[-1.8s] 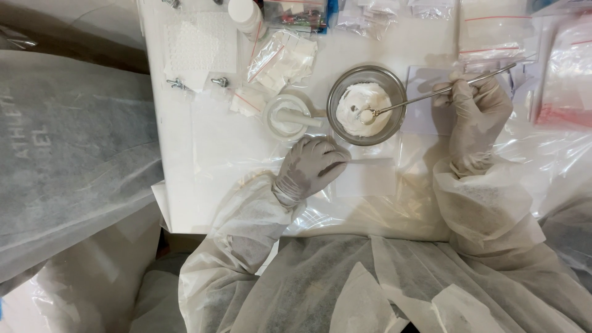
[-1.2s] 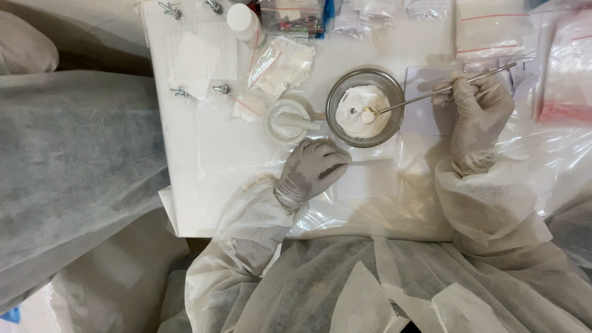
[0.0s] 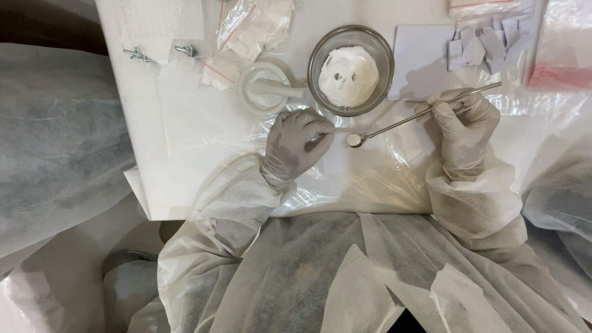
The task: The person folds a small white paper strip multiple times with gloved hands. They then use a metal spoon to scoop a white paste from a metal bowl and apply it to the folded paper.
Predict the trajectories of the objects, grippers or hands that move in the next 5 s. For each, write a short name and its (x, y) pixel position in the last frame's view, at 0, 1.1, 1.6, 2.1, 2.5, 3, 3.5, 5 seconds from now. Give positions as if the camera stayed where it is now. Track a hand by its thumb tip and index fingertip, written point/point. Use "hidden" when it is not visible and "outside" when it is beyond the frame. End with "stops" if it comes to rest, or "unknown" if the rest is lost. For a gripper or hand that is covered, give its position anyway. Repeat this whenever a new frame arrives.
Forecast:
long metal spoon: (425, 112) (443, 98) (423, 65) (411, 64) (408, 64) (428, 69) (423, 102) (423, 98)
right hand: (435, 99)/(436, 101) (469, 80)/(466, 81) (430, 67)/(434, 61) (417, 61)/(425, 57) (419, 58)/(422, 55) (449, 53)/(449, 58) (438, 93)/(432, 92) (433, 82)/(431, 87)

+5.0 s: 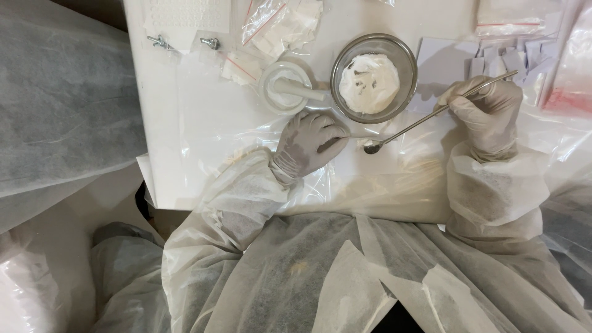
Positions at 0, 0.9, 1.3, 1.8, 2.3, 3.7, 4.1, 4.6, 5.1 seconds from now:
long metal spoon: (440, 110) (457, 81) (447, 78) (431, 81) stops
left hand: (345, 138)/(347, 134) (347, 137)/(348, 134) (347, 136)/(348, 134) (345, 137)/(347, 135) (345, 135)/(342, 136) (345, 139)/(348, 131) (326, 142)/(339, 136) (339, 137)/(329, 134) (351, 144)/(346, 131)
right hand: (451, 96)/(448, 101) (479, 66)/(466, 76) (460, 77)/(456, 69) (441, 147)/(449, 153) (386, 150)/(390, 142) (393, 139)/(387, 136) stops

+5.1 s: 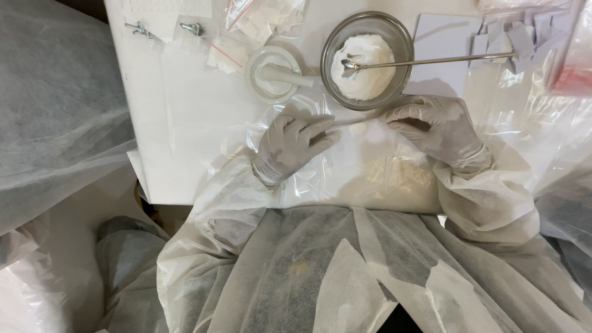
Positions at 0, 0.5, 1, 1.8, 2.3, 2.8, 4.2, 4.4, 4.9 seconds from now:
left hand: (341, 132)/(336, 119) (323, 132)/(332, 128) (322, 131)/(330, 125) (327, 131)/(329, 129) (326, 128)/(324, 130) (328, 130)/(328, 128) (336, 141)/(339, 121) (344, 138)/(346, 119) (340, 123)/(341, 121)
right hand: (385, 124)/(383, 119) (389, 128)/(380, 124) (377, 135)/(371, 125) (381, 128)/(381, 125) (381, 124)/(381, 122) (385, 120)/(383, 120) (360, 132)/(369, 117) (360, 131)/(368, 116) (370, 127)/(371, 123)

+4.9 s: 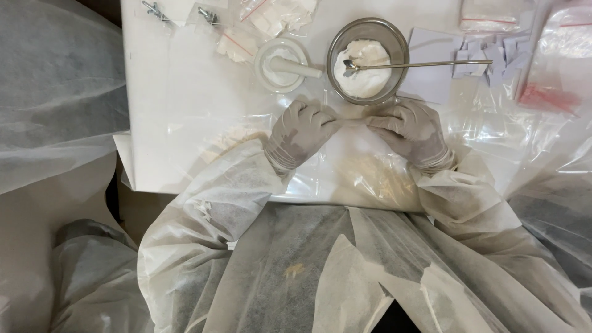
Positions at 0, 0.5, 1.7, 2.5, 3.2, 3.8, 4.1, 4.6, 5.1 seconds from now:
left hand: (338, 120)/(338, 119) (333, 117)/(337, 121) (359, 157)/(357, 117) (347, 171)/(340, 124) (349, 168)/(338, 126) (342, 131)/(339, 114) (338, 123)/(337, 123) stops
right hand: (367, 123)/(367, 120) (361, 120)/(370, 116) (377, 139)/(374, 125) (340, 173)/(353, 117) (357, 169)/(376, 117) (364, 160)/(366, 143) (390, 137)/(383, 135) (382, 147)/(378, 139) (377, 144)/(377, 140)

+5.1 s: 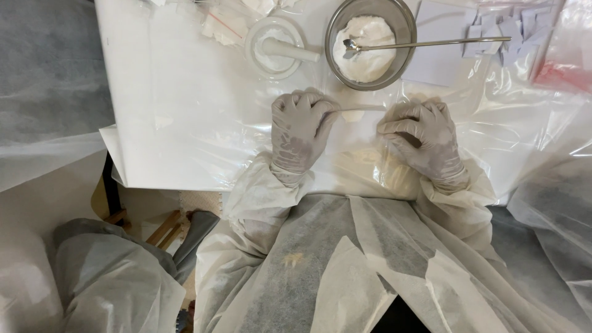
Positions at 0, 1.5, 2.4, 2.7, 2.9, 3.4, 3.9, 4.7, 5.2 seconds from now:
white paper strip: (357, 117) (356, 116) (359, 113) (360, 112) (361, 109) (352, 102) stops
left hand: (340, 109)/(334, 109) (350, 129)/(341, 106) (343, 118)/(336, 109) (342, 116)/(336, 108) (344, 115)/(337, 108) (340, 107)/(337, 105) (339, 105)/(336, 105) (354, 97)/(347, 98) (353, 94)/(347, 97)
right hand: (380, 131)/(380, 127) (388, 119)/(392, 118) (391, 112)/(396, 111) (392, 106)/(401, 106) (373, 123)/(387, 125) (350, 117)/(363, 106) (354, 114)/(364, 103) (356, 116)/(363, 104) (354, 115)/(359, 102)

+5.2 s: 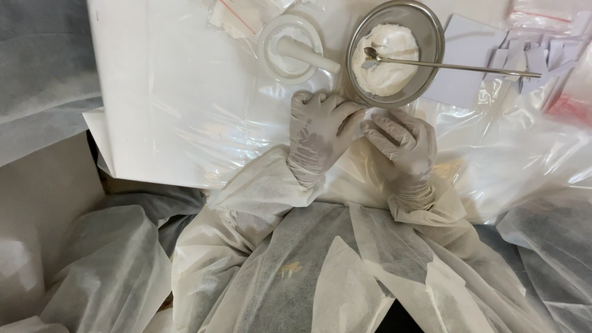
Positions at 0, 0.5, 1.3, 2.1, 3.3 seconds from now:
left hand: (369, 111)/(362, 113) (367, 113)/(362, 112) (365, 192)/(364, 140) (369, 189)/(358, 137) (359, 183)/(359, 133)
right hand: (364, 127)/(371, 115) (364, 126)/(369, 114) (361, 136)/(362, 125) (367, 166)/(384, 118) (367, 164)/(388, 125)

